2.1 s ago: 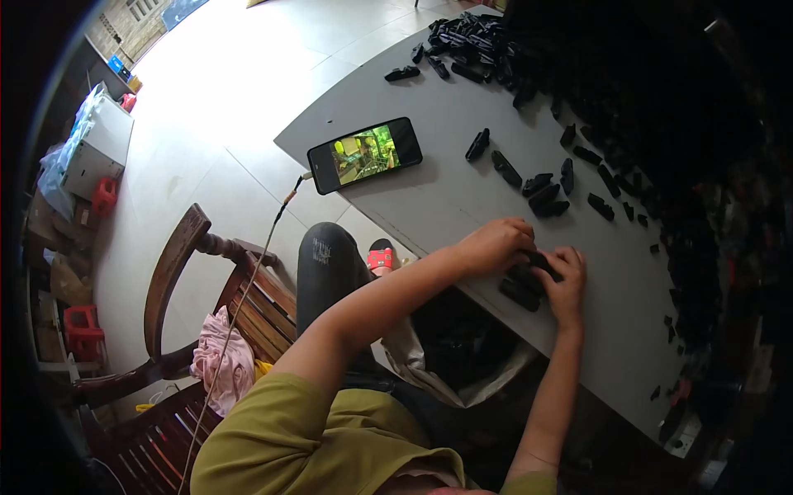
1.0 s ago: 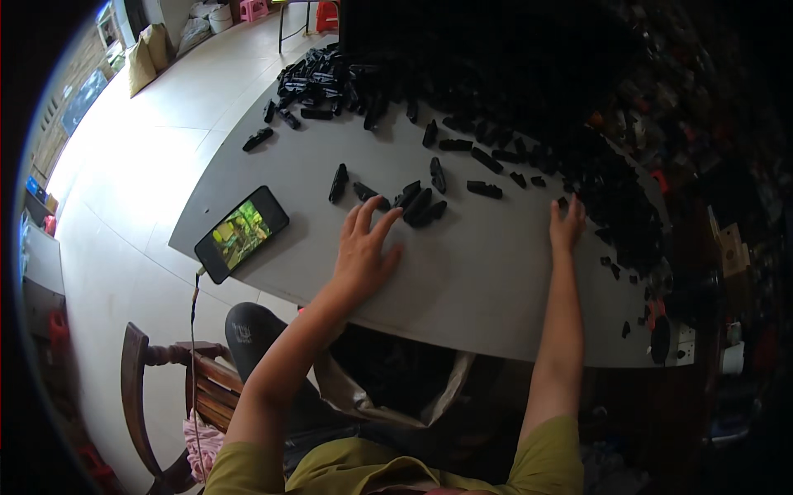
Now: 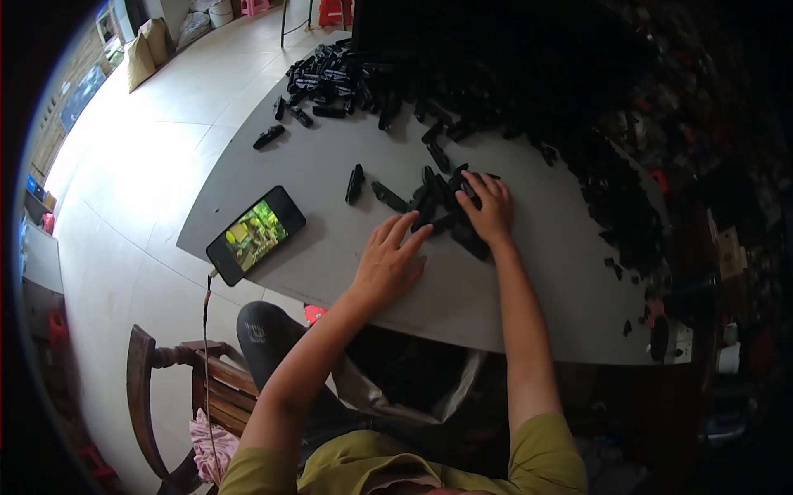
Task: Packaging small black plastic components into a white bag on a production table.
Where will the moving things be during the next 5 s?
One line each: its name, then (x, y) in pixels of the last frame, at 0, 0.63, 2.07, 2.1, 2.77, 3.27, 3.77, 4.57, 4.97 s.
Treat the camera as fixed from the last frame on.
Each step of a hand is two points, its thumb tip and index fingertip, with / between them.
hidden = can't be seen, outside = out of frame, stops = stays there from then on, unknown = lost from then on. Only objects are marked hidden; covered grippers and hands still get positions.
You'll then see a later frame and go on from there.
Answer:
long black plastic part: hidden hidden (419, 258) (419, 258) (425, 270) (427, 316) (426, 315) hidden hidden
small black plastic clip: hidden hidden hidden hidden (477, 317) (464, 325) (452, 321) hidden hidden
long black plastic part: hidden hidden (438, 280) (438, 280) (438, 280) (438, 280) (438, 280) (431, 306) (428, 324)
small black plastic clip: hidden hidden hidden hidden (468, 277) (468, 277) (468, 277) (489, 305) (473, 319)
left hand: (418, 257)/(425, 223) (414, 311)/(431, 291) (417, 336)/(422, 322) (418, 341)/(423, 327) (428, 287)/(423, 263) (419, 323)/(420, 308) (418, 326)/(423, 311) (440, 299)/(442, 273) (427, 319)/(431, 304)
right hand: (459, 193)/(467, 174) (455, 298)/(452, 288) (439, 324)/(438, 303) (442, 320)/(441, 300) (469, 317)/(475, 304) (451, 328)/(453, 309) (439, 325)/(437, 305) (480, 306)/(487, 293) (458, 324)/(463, 308)

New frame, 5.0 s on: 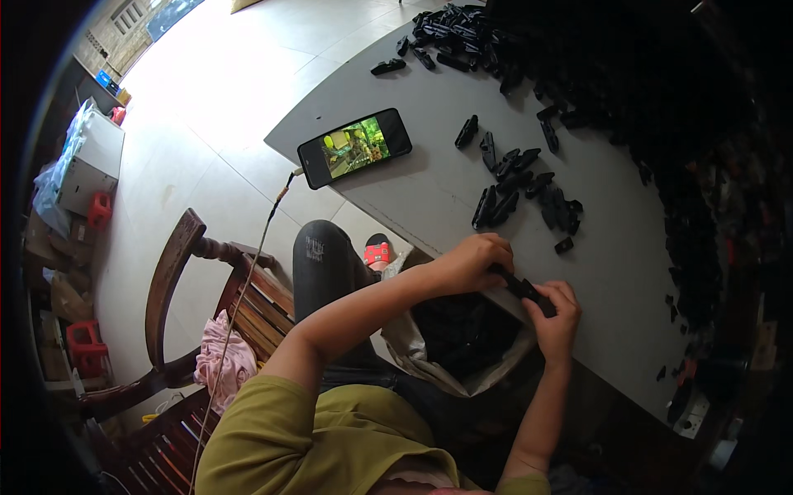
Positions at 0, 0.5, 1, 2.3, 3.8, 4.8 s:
long black plastic part: (483, 208) (483, 208) (483, 208) (483, 208) (491, 211) (504, 263)
long black plastic part: (503, 209) (503, 209) hidden (514, 279) hidden hidden
small black plastic clip: (564, 246) (564, 246) (560, 256) (562, 291) hidden hidden
left hand: (499, 285)/(508, 272) (495, 294)/(506, 280) (507, 223)/(517, 208) (499, 287)/(513, 270) (490, 219)/(484, 206) (493, 274)/(503, 260)
right hand: (525, 302)/(536, 287) (513, 304)/(523, 285) (558, 262)/(559, 242) (550, 295)/(563, 289) (567, 232)/(578, 213) (510, 278)/(517, 260)

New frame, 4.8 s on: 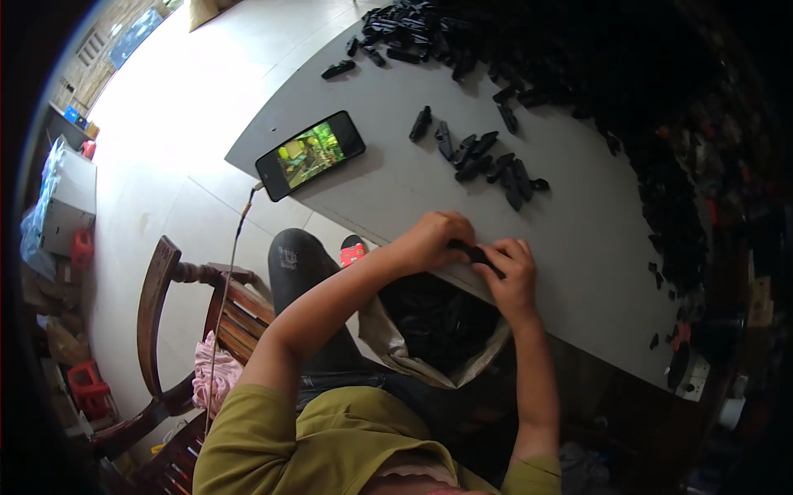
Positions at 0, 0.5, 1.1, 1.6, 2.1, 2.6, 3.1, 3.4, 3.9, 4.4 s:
left hand: (461, 263)/(468, 248) (495, 195)/(513, 184) (474, 249)/(482, 232) (468, 258)/(473, 240) (422, 189)/(435, 153) (499, 185)/(511, 154) (495, 225)/(510, 204) (486, 212)/(498, 178) (472, 257)/(487, 248) (461, 269)/(468, 254)
right hand: (479, 265)/(483, 246) (534, 195)/(533, 178) (502, 252)/(508, 232) (487, 261)/(492, 240) (657, 296)/(668, 302) (655, 241)/(670, 239) (561, 205)/(576, 184) (539, 195)/(550, 175) (527, 260)/(530, 241) (493, 268)/(499, 246)

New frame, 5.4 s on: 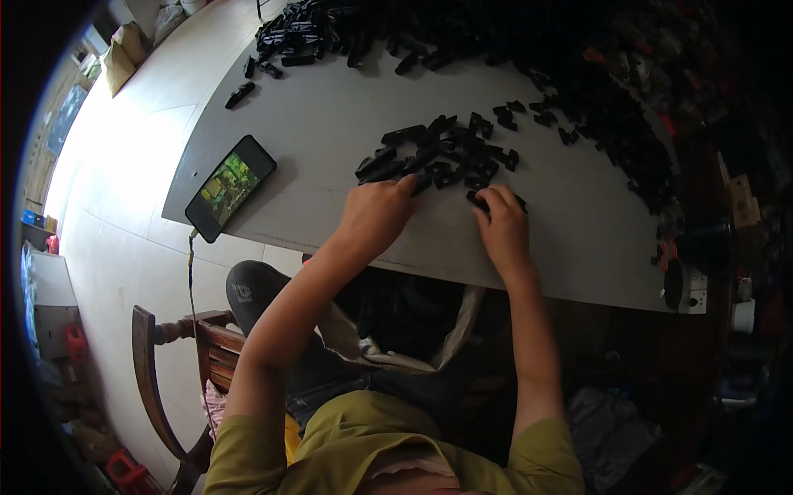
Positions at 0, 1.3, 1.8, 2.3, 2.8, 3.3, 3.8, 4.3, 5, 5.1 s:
long black plastic part: hidden (383, 194) (397, 227) (410, 241) hidden hidden hidden hidden hidden hidden
long black plastic part: hidden hidden (381, 175) (381, 175) (390, 181) (404, 240) (413, 246) hidden hidden hidden
small black plastic clip: (519, 203) (519, 203) (519, 203) (519, 203) (498, 211) (473, 228) (444, 253) hidden hidden hidden
long black plastic part: hidden hidden hidden hidden (420, 164) (420, 164) (420, 164) (418, 190) (417, 227) (417, 226)
left hand: (416, 216)/(410, 196) (385, 224)/(384, 203) (390, 240)/(393, 216) (400, 248)/(407, 230) (375, 194)/(373, 179) (387, 237)/(405, 221) (401, 254)/(404, 237) (422, 181)/(423, 167) (412, 235)/(417, 218) (410, 237)/(415, 220)
right hand: (472, 209)/(476, 194) (453, 210)/(452, 192) (447, 232)/(453, 217) (424, 253)/(428, 233) (485, 215)/(495, 204) (463, 232)/(474, 221) (430, 258)/(432, 239) (448, 200)/(444, 184) (438, 230)/(437, 210) (439, 233)/(438, 211)

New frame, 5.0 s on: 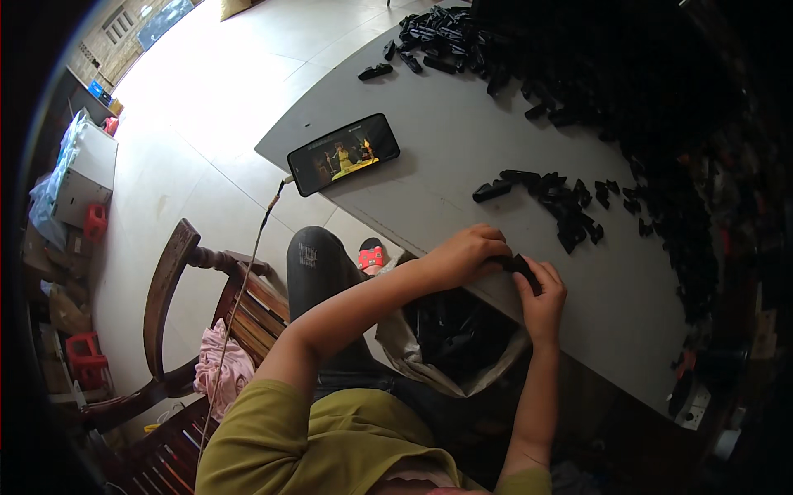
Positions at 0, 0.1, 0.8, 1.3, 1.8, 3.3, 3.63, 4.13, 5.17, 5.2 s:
long black plastic part: (492, 191) (492, 191) (492, 191) (492, 191) (510, 243) (511, 271) (506, 271) (501, 284) stops
long black plastic part: (519, 177) (519, 177) (519, 177) (519, 177) (519, 177) (519, 177) (519, 177) (516, 181) (507, 251) (506, 251)
left hand: (495, 268)/(506, 254) (494, 269)/(504, 255) (491, 276)/(502, 265) (500, 268)/(505, 254) (492, 255)/(498, 242) (488, 275)/(498, 260) (491, 275)/(499, 261) (509, 199)/(515, 183) (495, 256)/(500, 243) (495, 256)/(500, 243)
right hand: (520, 272)/(526, 254) (520, 275)/(527, 255) (524, 296)/(530, 275) (553, 260)/(560, 245) (541, 264)/(551, 251) (530, 294)/(534, 277) (520, 283)/(524, 267) (563, 243)/(570, 227) (527, 270)/(532, 257) (527, 270)/(533, 258)

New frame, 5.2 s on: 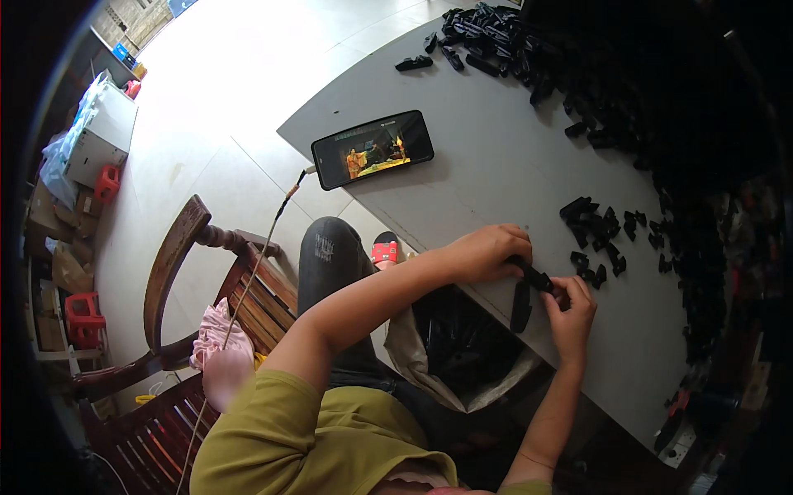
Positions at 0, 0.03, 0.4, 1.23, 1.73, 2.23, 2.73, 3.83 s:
long black plastic part: (575, 208) (575, 208) (575, 208) (575, 208) (528, 235) (515, 273) (521, 274) (528, 283)
small black plastic clip: hidden hidden hidden (571, 272) (582, 290) (542, 280) (545, 284) (547, 293)
left hand: (516, 276)/(523, 264) (516, 276)/(524, 264) (516, 278)/(524, 266) (543, 241)/(559, 230) (523, 244)/(525, 230) (517, 283)/(521, 271) (518, 285)/(522, 272) (511, 288)/(518, 275)
right hand: (546, 293)/(553, 282) (546, 294)/(554, 283) (549, 303)/(557, 292) (567, 276)/(575, 262) (576, 282)/(587, 274) (538, 275)/(544, 261) (542, 281)/(548, 268) (525, 292)/(531, 276)

